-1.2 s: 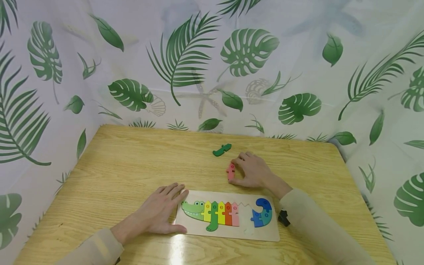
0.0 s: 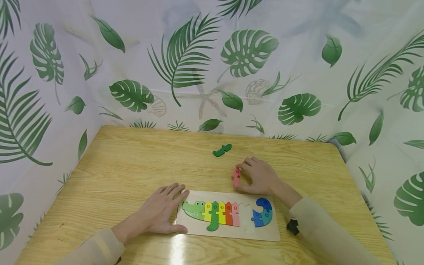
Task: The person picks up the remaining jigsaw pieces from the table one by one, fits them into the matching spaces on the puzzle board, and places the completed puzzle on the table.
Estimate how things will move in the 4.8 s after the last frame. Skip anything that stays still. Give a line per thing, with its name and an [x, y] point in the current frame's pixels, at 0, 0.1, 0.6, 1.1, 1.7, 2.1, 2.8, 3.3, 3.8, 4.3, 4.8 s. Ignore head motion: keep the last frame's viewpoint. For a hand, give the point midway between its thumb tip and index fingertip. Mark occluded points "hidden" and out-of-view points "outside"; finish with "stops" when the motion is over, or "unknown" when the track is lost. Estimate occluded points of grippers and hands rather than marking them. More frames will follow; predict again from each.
dark pink puzzle piece: [237, 177] [237, 177] [240, 182] [242, 186] [244, 195] [245, 200] [245, 208] [244, 210] [244, 212] stops
right hand: [240, 173] [240, 174] [243, 178] [244, 181] [246, 189] [246, 194] [246, 201] [245, 203] [245, 205] stops

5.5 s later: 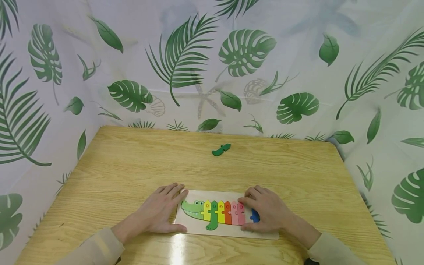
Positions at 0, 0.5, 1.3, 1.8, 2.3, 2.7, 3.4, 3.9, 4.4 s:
right hand: [243, 207] [243, 207] [243, 207] [243, 207] [242, 202] [241, 196] [237, 182] [235, 172] [235, 164]

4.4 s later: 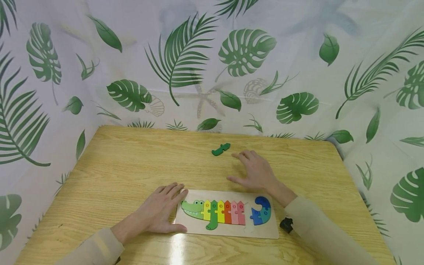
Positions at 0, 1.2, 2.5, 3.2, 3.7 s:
right hand: [235, 163] [229, 149] stops

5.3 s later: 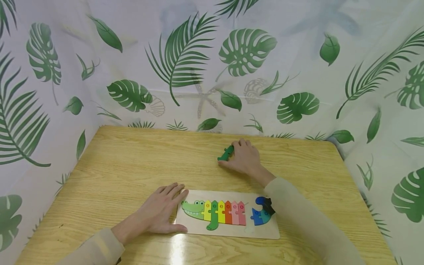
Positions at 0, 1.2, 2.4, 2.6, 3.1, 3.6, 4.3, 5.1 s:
dark green puzzle piece: [227, 154] [231, 161] [240, 176] [243, 181] [247, 190] [250, 204] [252, 213] [251, 217]
right hand: [232, 153] [235, 159] [243, 172] [245, 176] [249, 184] [251, 196] [251, 204] [250, 208]

